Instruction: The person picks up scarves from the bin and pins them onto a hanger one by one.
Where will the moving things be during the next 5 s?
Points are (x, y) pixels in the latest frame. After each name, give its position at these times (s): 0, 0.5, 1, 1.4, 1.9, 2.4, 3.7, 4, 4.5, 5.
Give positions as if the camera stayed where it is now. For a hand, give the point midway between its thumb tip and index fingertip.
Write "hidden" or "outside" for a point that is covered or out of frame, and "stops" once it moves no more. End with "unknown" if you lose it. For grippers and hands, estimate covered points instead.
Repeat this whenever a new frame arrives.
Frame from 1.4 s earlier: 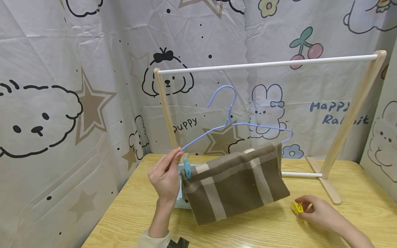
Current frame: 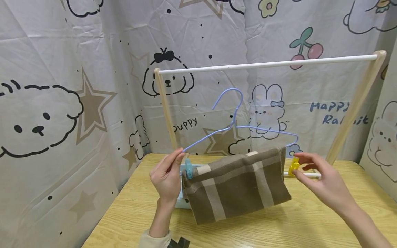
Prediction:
blue wire hanger: (233, 126) (235, 126) (236, 128) (237, 129) (239, 133) (242, 136) (245, 134) (241, 131) (249, 135) (256, 133)
brown plaid scarf: (237, 185) (237, 186) (238, 187) (238, 188) (239, 189) (238, 192) (239, 192) (240, 192) (246, 197) (254, 197)
yellow clothespin: (294, 167) (288, 153) (284, 146) (280, 148) (280, 155) (280, 160) (282, 154) (283, 153) (291, 161) (301, 163)
light blue clothespin: (189, 169) (189, 169) (189, 170) (189, 170) (191, 171) (192, 173) (192, 172) (190, 172) (193, 174) (199, 169)
left hand: (184, 151) (184, 152) (184, 152) (185, 153) (184, 154) (184, 157) (185, 158) (183, 155) (186, 156) (192, 154)
right hand: (291, 163) (287, 152) (284, 144) (277, 147) (279, 152) (275, 154) (277, 148) (293, 146) (301, 143) (309, 147)

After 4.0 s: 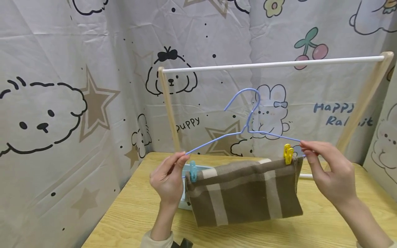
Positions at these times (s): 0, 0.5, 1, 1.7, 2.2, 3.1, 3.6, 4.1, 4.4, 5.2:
blue wire hanger: (246, 131) (253, 135) (261, 133) (273, 129) (278, 125) (285, 117) (303, 102) (315, 89) (322, 86) (331, 82)
brown plaid scarf: (244, 192) (251, 198) (258, 198) (265, 198) (267, 197) (277, 193) (293, 183) (308, 173) (315, 171) (327, 160)
yellow clothespin: (288, 154) (297, 162) (307, 164) (319, 165) (324, 165) (335, 161) (355, 152) (370, 142) (376, 141) (377, 133)
light blue clothespin: (194, 172) (197, 173) (203, 169) (210, 162) (211, 158) (219, 148) (235, 134) (250, 118) (259, 115) (281, 108)
left hand: (187, 154) (190, 156) (196, 154) (182, 140) (175, 129) stops
right hand: (298, 147) (306, 144) (314, 148) (329, 147) (335, 146) (350, 142) (375, 131) (390, 122) (394, 121) (394, 115)

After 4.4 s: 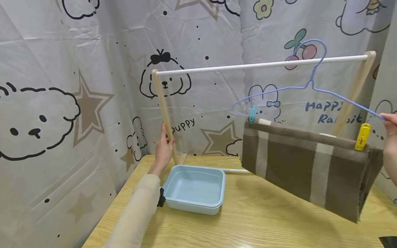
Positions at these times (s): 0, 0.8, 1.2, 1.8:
blue wire hanger: (310, 85) (319, 81) (319, 92) (316, 92)
brown plaid scarf: (307, 167) (318, 157) (320, 161) (312, 159)
yellow clothespin: (362, 137) (364, 129) (361, 136) (354, 138)
light blue clothespin: (252, 114) (273, 107) (278, 114) (273, 112)
right hand: (378, 117) (378, 112) (369, 119) (365, 123)

